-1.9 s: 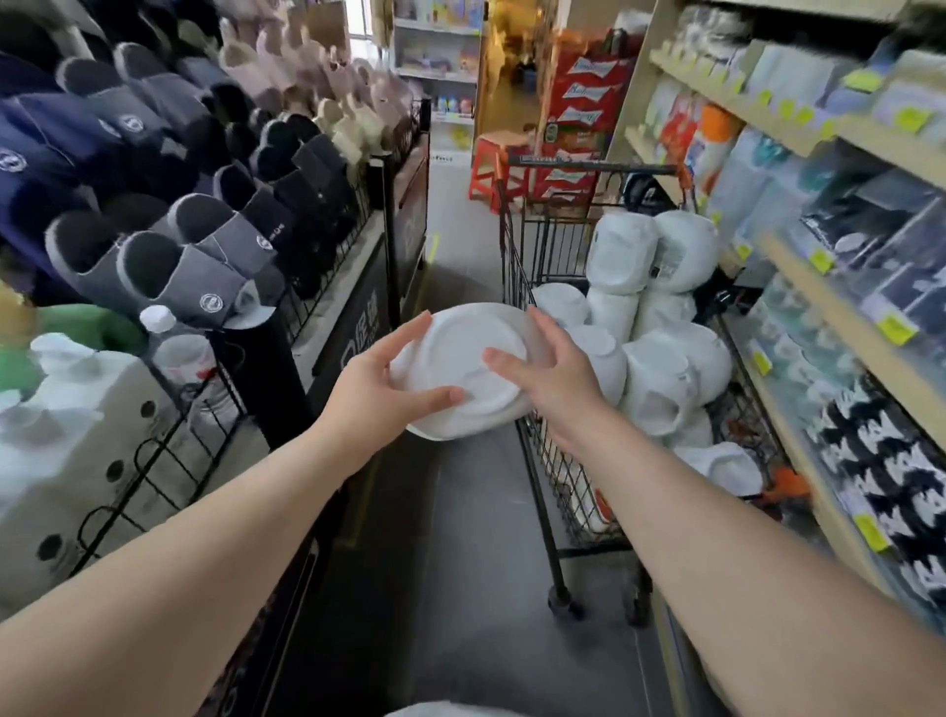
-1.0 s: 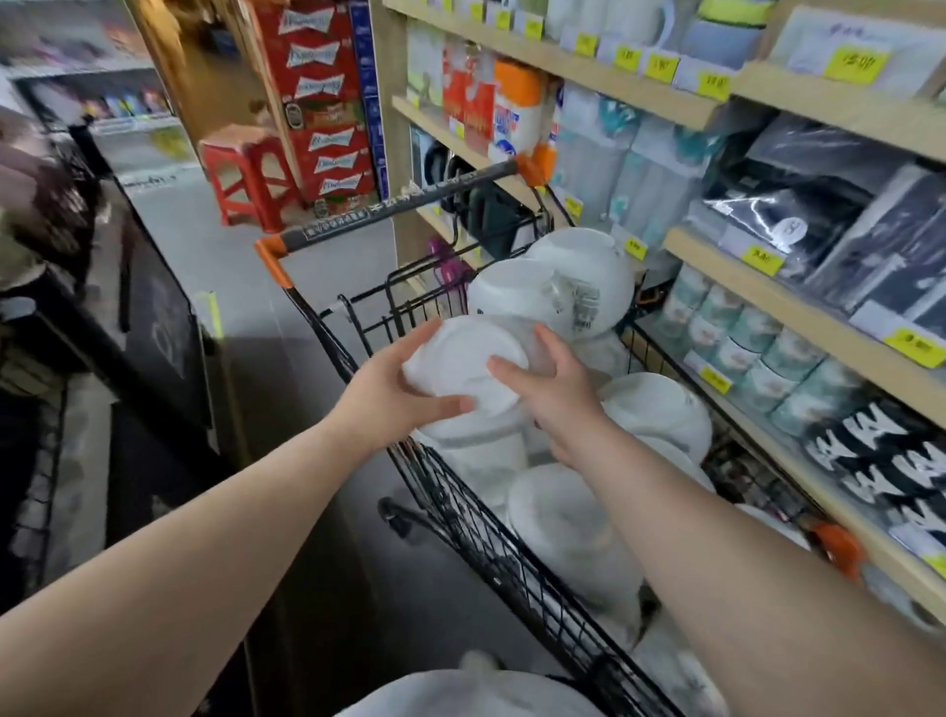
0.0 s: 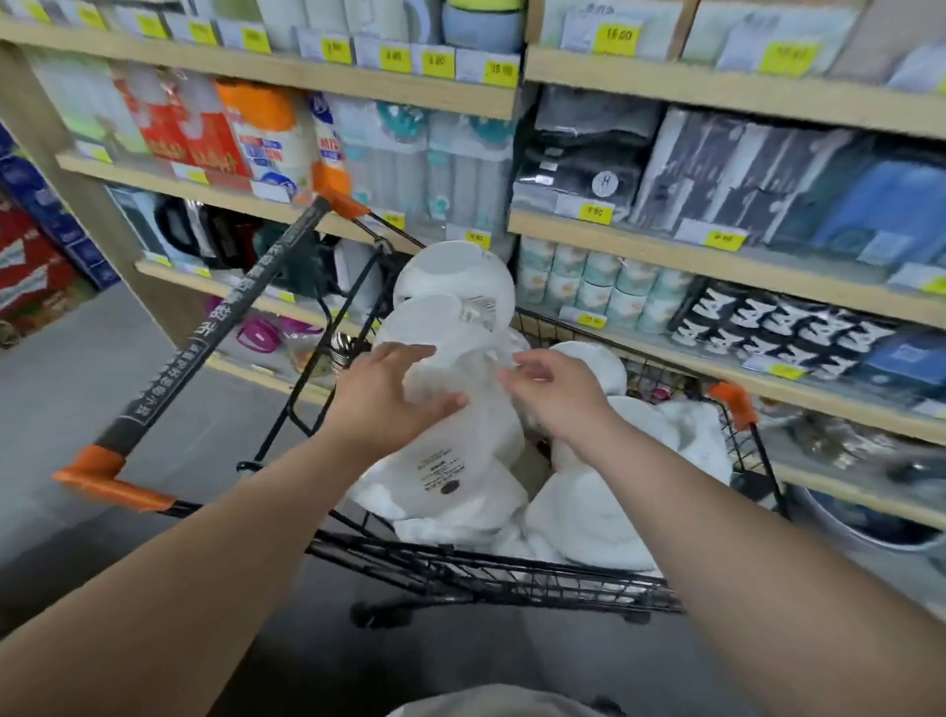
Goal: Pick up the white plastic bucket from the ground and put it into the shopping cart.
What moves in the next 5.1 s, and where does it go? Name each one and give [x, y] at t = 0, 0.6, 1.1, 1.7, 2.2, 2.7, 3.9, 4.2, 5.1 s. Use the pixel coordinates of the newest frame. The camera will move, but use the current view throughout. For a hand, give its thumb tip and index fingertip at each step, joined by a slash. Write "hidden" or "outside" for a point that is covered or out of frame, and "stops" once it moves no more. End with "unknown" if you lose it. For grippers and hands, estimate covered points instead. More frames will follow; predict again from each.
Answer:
left hand: [464, 396]/[431, 349] outside outside outside unknown
right hand: [495, 367]/[507, 356] outside outside unknown

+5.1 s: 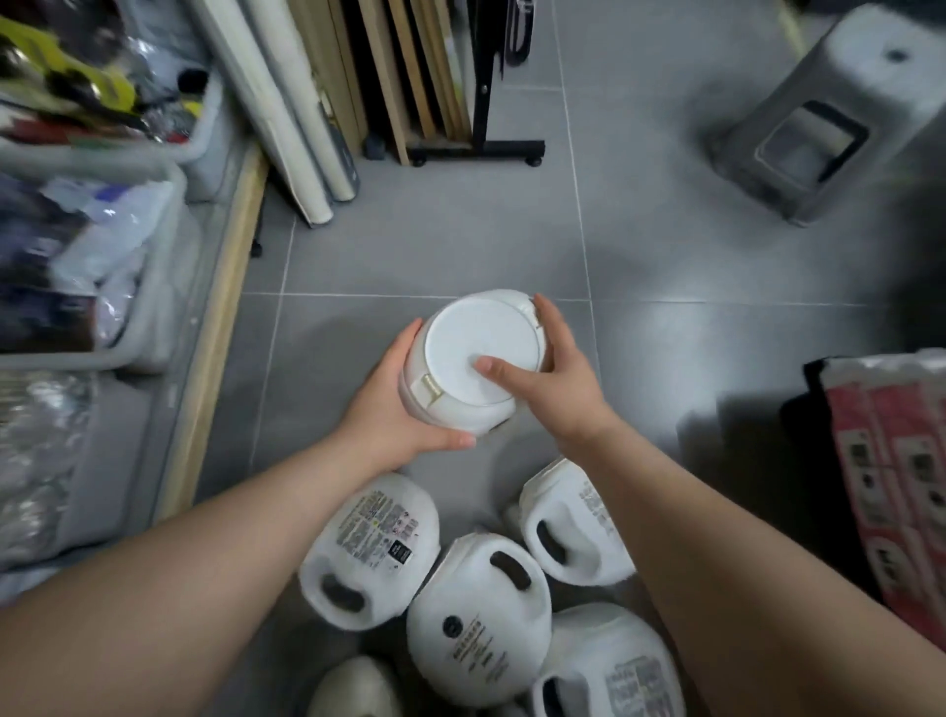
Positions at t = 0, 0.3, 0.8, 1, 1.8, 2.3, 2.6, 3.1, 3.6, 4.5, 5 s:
white plastic bucket: [473, 361] outside hidden hidden hidden hidden hidden hidden hidden hidden hidden

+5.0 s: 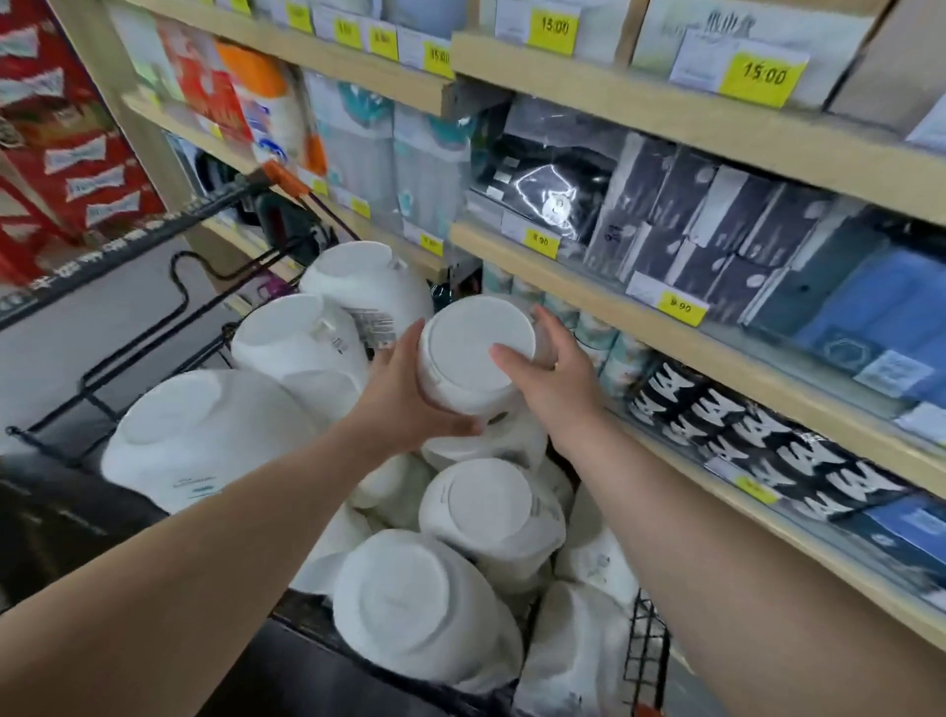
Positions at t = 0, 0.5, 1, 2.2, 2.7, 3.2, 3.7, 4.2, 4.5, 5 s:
white plastic bucket: [480, 362] [464, 358] [427, 342] stops
left hand: [481, 423]/[428, 317] [439, 380]/[425, 309] [481, 368]/[491, 315] unknown
right hand: [493, 344]/[532, 299] [465, 329]/[509, 303] [518, 379]/[550, 368] unknown

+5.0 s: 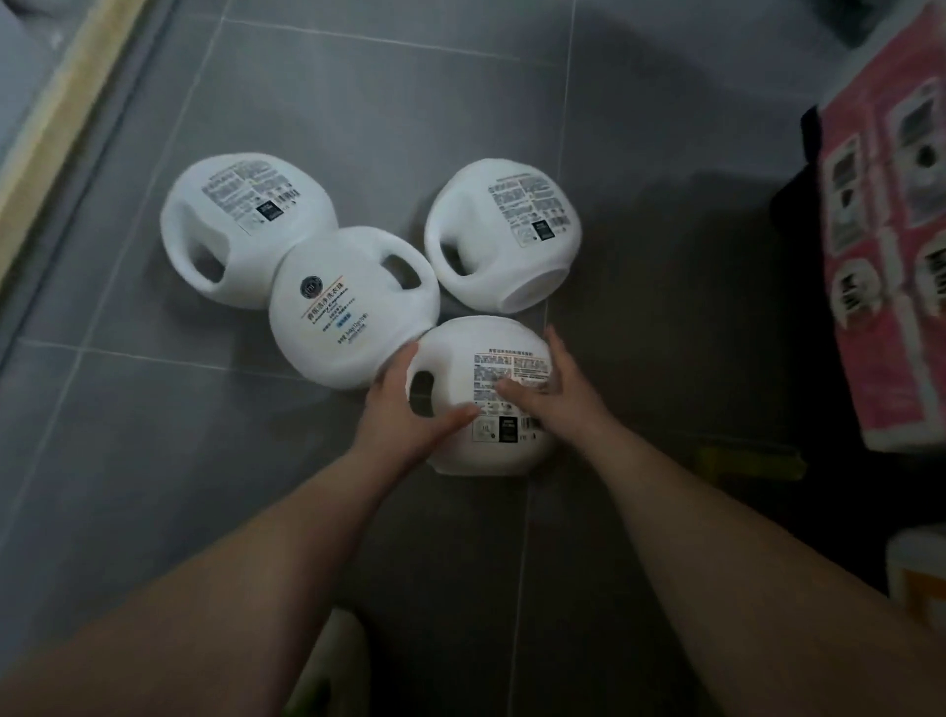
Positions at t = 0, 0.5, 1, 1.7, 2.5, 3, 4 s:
white plastic bucket: [482, 395] [485, 354] hidden hidden hidden hidden hidden
left hand: [476, 408]/[423, 341] [477, 399]/[389, 252] unknown
right hand: [492, 389]/[544, 330] [512, 362]/[555, 262] unknown

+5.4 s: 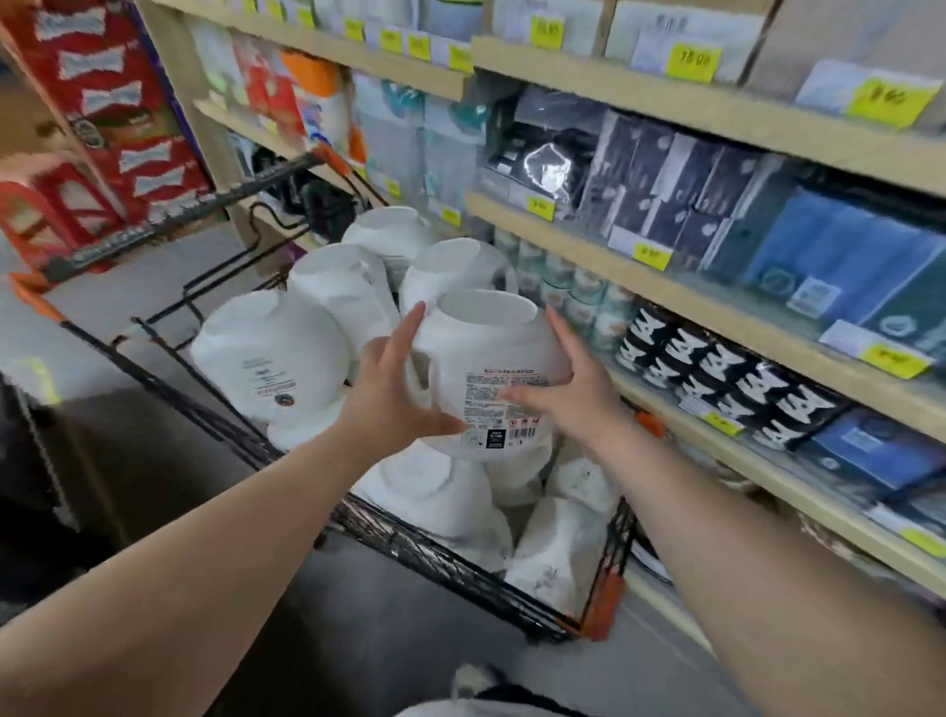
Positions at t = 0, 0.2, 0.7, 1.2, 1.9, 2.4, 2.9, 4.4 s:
white plastic bucket: [488, 373] [493, 353] [466, 345] [449, 364] stops
left hand: [460, 430]/[418, 306] [471, 406]/[437, 300] [446, 360]/[425, 303] [484, 345]/[492, 300] outside unknown
right hand: [493, 389]/[544, 300] [506, 342]/[540, 297] [473, 347]/[507, 298] [536, 355]/[574, 343] unknown

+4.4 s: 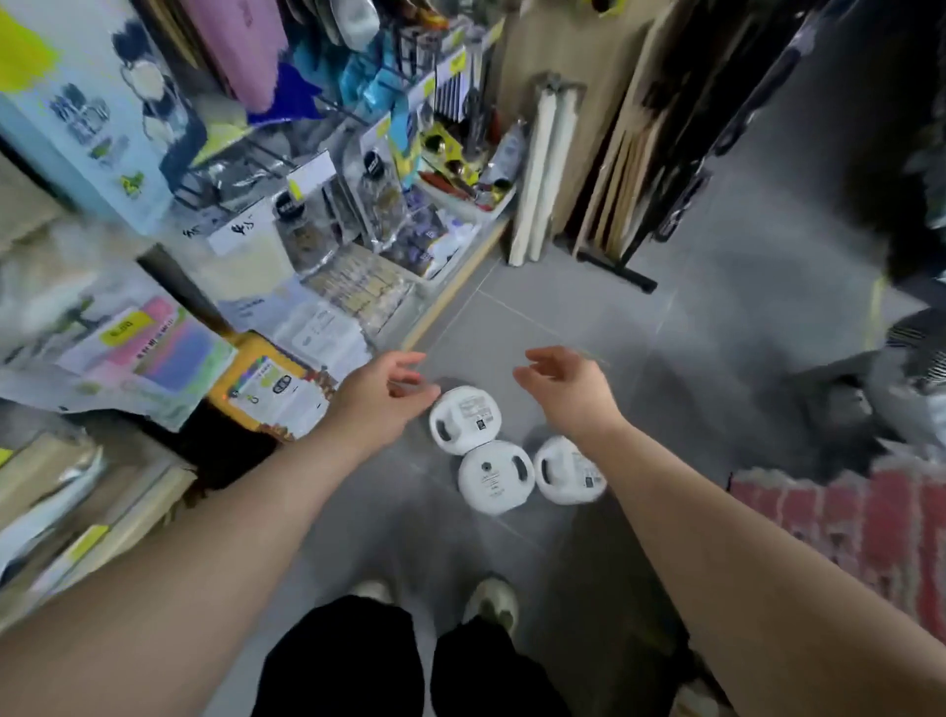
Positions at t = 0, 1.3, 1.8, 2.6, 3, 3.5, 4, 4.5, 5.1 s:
white plastic bucket: [464, 418] [462, 383] [455, 256] [227, 250] outside hidden hidden hidden hidden
left hand: [439, 386]/[428, 355] [460, 364]/[440, 349] [434, 226]/[413, 201] [116, 245]/[9, 229] unknown
right hand: [516, 365]/[523, 353] [466, 378]/[491, 356] [464, 240]/[501, 215] [237, 214]/[183, 84] unknown

